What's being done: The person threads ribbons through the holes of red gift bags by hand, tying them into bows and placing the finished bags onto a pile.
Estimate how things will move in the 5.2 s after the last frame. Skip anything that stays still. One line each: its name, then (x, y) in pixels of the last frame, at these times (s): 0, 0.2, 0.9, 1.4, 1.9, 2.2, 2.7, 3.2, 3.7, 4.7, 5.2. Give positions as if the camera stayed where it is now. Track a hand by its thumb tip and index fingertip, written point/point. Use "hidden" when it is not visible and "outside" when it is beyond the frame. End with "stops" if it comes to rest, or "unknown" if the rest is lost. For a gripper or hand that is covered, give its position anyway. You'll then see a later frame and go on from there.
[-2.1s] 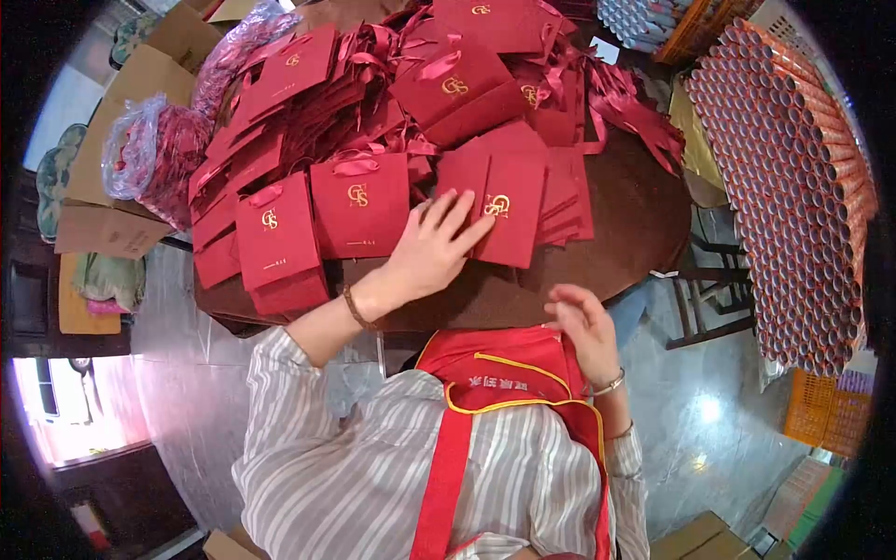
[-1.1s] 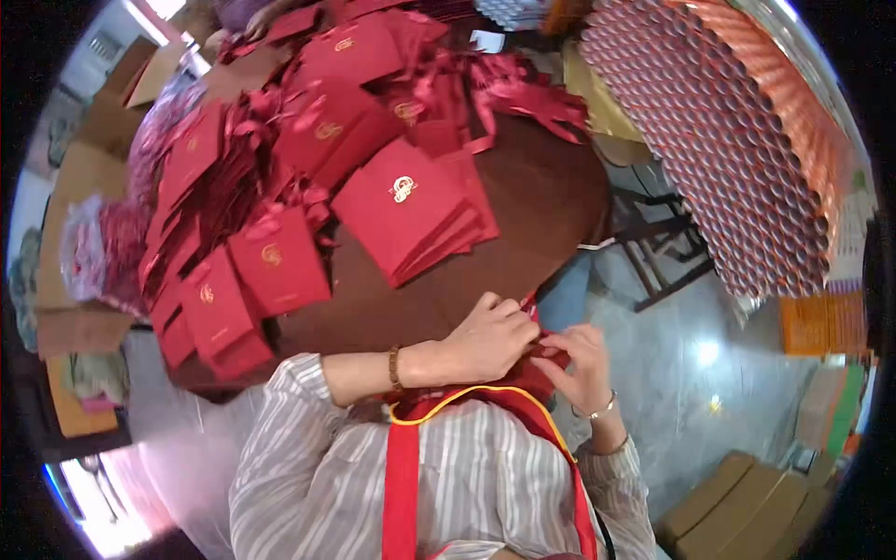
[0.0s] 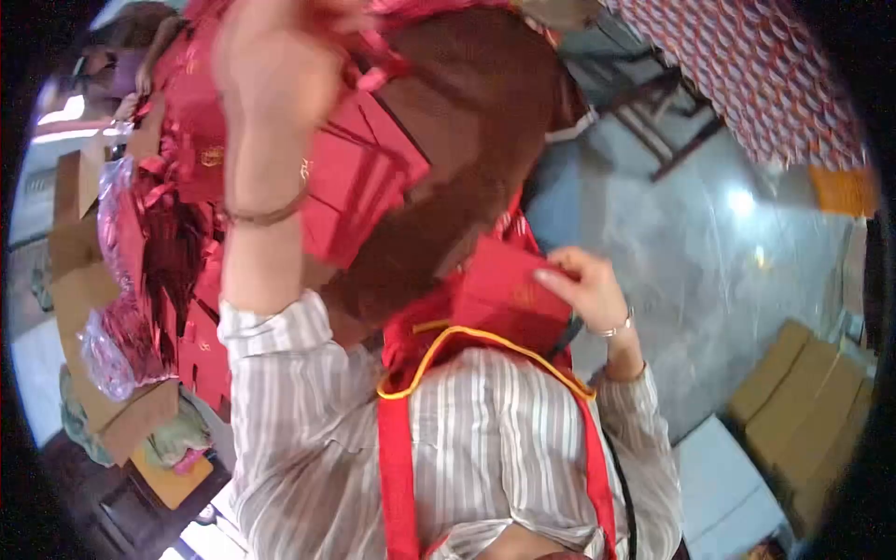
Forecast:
red gift bag with gold logo: (510, 294) (514, 307) (509, 325) (512, 322) (512, 320) (512, 323) (513, 325) (513, 326) stops
red satin ribbon: (372, 53) (291, 98) (418, 224) (418, 222) (417, 235) (416, 239) (418, 248) (426, 248) (425, 253) (431, 261) (433, 261)
left hand: outside (261, 123)/(286, 106) (492, 263)/(497, 263) (485, 262)/(493, 259) (484, 290)/(486, 280) (478, 291)/(481, 284) (487, 293)/(485, 291) stops
right hand: (544, 277)/(550, 269) (544, 284)/(547, 275) (502, 287)/(511, 279) (509, 294)/(512, 295) (511, 291)/(506, 289) (509, 293)/(500, 287) (513, 299)/(501, 286) (515, 297)/(503, 282) (516, 303)/(502, 288) (513, 300)/(507, 289) (514, 308)/(504, 291)

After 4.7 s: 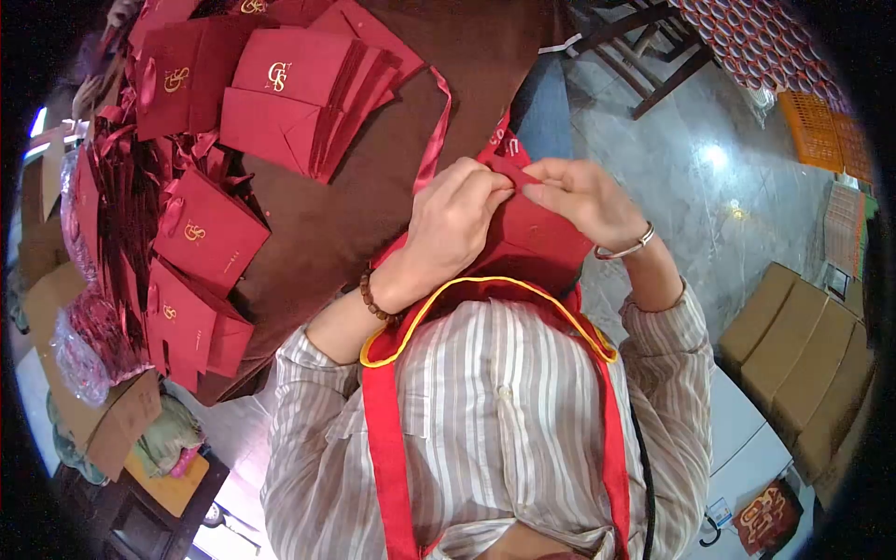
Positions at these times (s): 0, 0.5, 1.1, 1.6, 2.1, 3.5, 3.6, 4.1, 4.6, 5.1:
red gift bag with gold logo: (531, 230) (531, 232) (531, 233) (534, 234) (536, 241) (532, 238) (532, 242) (540, 245) stops
red satin ribbon: (433, 151) (434, 153) (433, 154) (435, 154) (427, 157) (448, 147) (449, 148) (440, 158) (469, 109) (498, 210)
left hand: (498, 192)/(500, 183) (500, 194)/(503, 185) (508, 197)/(510, 191) (509, 197)/(510, 192) (517, 218)/(511, 216) (506, 203)/(517, 194) (506, 209)/(516, 201) (510, 214)/(518, 209) (516, 197)/(519, 186) (506, 187)/(508, 184)
right hand: (531, 193)/(520, 185) (534, 200)/(517, 187) (538, 198)/(522, 187) (539, 197)/(521, 185) (542, 204)/(523, 183) (541, 201)/(529, 180) (542, 200)/(530, 180) (546, 205)/(530, 186) (560, 207)/(536, 192) (605, 160)/(578, 144)

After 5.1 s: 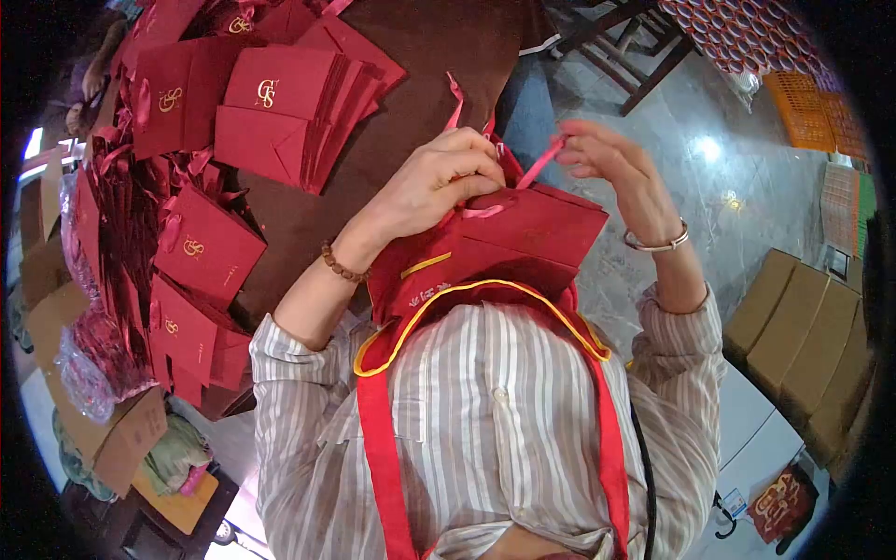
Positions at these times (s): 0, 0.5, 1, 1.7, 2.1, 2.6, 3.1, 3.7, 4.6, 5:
red gift bag with gold logo: (526, 241) (518, 238) (524, 223) (498, 242) (496, 240) (485, 234) (485, 234) (499, 235) (506, 243) (509, 244)
red satin ribbon: (483, 210) (478, 208) (469, 184) (399, 142) (412, 127) (393, 166) (381, 210) (473, 190) (429, 206) (427, 209)
left hand: (490, 186)/(492, 184) (472, 183)/(476, 178) (416, 246)/(451, 193) (317, 170)/(343, 91) (351, 171)/(368, 109) (372, 209)/(390, 181) (306, 136)/(349, 121) (494, 218)/(506, 214) (501, 221)/(501, 212) (504, 222)/(505, 213)
right hand: (585, 152)/(559, 139) (565, 220)/(570, 210) (579, 199)/(577, 200) (553, 217)/(549, 210) (550, 223)/(542, 211) (532, 210)/(525, 192) (539, 211)/(531, 197) (544, 220)/(538, 212) (533, 216)/(523, 202) (539, 224)/(527, 202)

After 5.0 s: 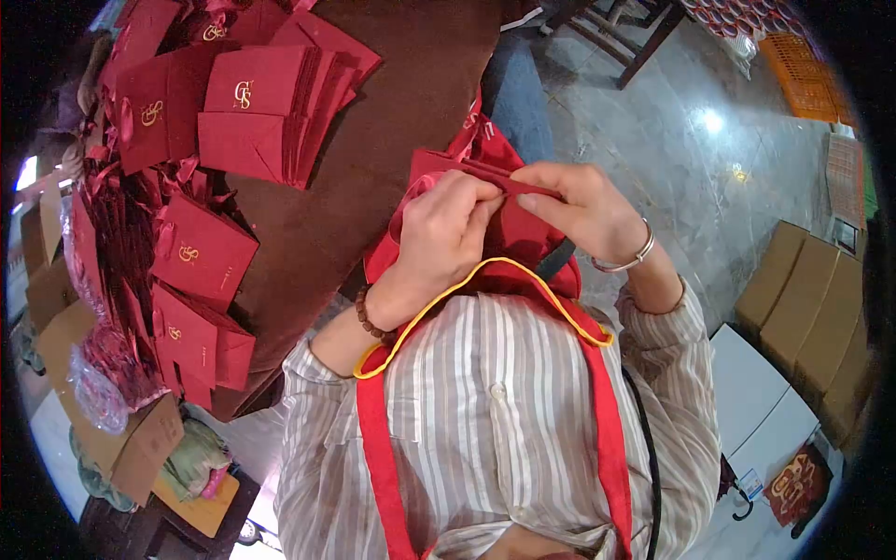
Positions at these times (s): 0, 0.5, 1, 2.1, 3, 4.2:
red gift bag with gold logo: (498, 224) (503, 226) (511, 224) (483, 212) (439, 240) (442, 224)
red satin ribbon: (409, 193) (409, 197) (422, 191) (401, 217) (441, 265) (453, 203)
left hand: (491, 201)/(491, 192) (496, 201)/(497, 195) (510, 204)/(506, 200) (500, 227)/(503, 210) (495, 167)/(491, 167) (417, 106)/(427, 89)
right hand: (528, 200)/(515, 178) (528, 200)/(517, 180) (540, 200)/(524, 178) (536, 216)/(512, 194) (507, 222)/(490, 207) (515, 227)/(497, 207)

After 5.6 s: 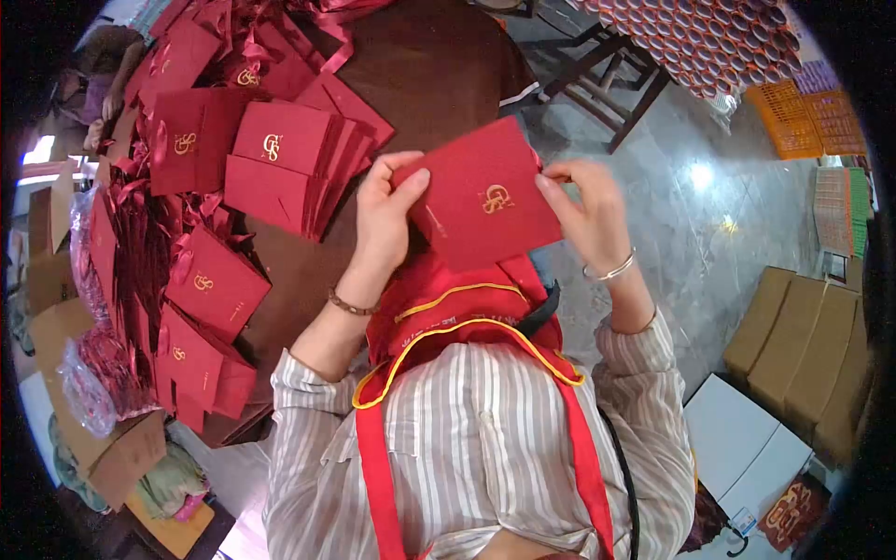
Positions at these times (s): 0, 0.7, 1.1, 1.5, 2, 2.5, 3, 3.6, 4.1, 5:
red gift bag with gold logo: (483, 193) (494, 261) (490, 251) (491, 247) (496, 255) (488, 271) (479, 273) (476, 277) (485, 272) (495, 284)
red satin ribbon: (340, 42) (340, 42) (319, 21) (262, 21) (415, 116) (444, 166) (434, 167) (415, 178) (417, 187) (471, 231)
left hand: (425, 174)/(420, 157) (375, 112)/(374, 102) (351, 42)/(350, 32) outside (418, 142)/(415, 77) (445, 221)/(432, 150) (433, 197)/(426, 146) (462, 239)/(474, 217) (395, 204)/(398, 201) (462, 235)/(461, 230)
right hand: (543, 185)/(547, 179) (501, 215)/(515, 196) (506, 216)/(513, 195) (501, 211)/(506, 192) (506, 220)/(507, 202) (503, 224)/(495, 219) (482, 231)/(483, 231) (478, 235)/(473, 229) (494, 229)/(494, 219) (499, 246)/(501, 241)

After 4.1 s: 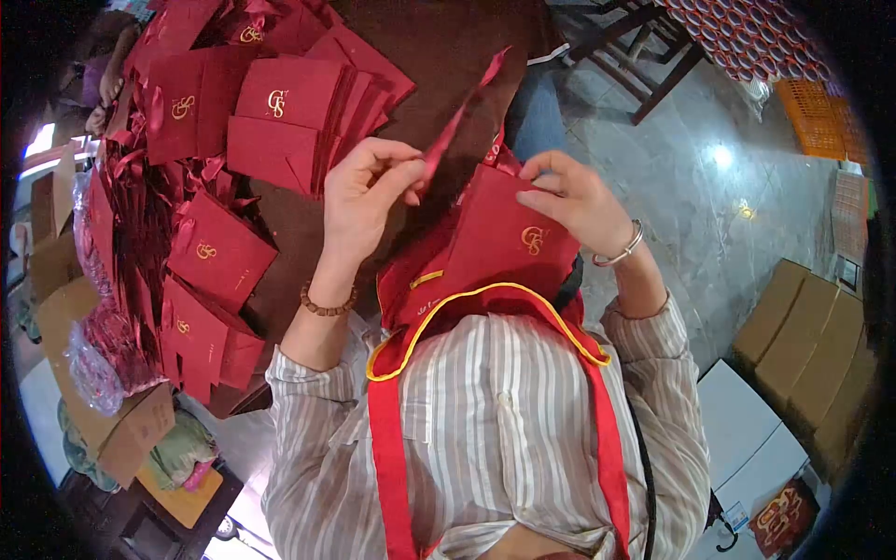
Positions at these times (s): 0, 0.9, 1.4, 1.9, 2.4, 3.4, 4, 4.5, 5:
red gift bag with gold logo: (512, 241) (522, 254) (523, 245) (527, 245) (526, 247) (527, 252) (530, 259) stops
red satin ribbon: (440, 146) (493, 196) (506, 204) (525, 207) (520, 205) hidden hidden hidden hidden
left hand: (415, 163)/(419, 160) (488, 200)/(487, 194) (498, 209)/(497, 201) (516, 210)/(514, 200) (510, 205)/(507, 199) (506, 224)/(512, 217) (509, 231)/(510, 228) (522, 233)/(514, 232) (522, 221)/(523, 217)
right hand: (524, 195)/(524, 184) (528, 213)/(529, 208) (535, 207)/(523, 207) (542, 209)/(531, 208) (536, 212)/(520, 200) (538, 218)/(523, 199) (542, 221)/(528, 202) (550, 220)/(535, 201) (549, 221)/(539, 208)

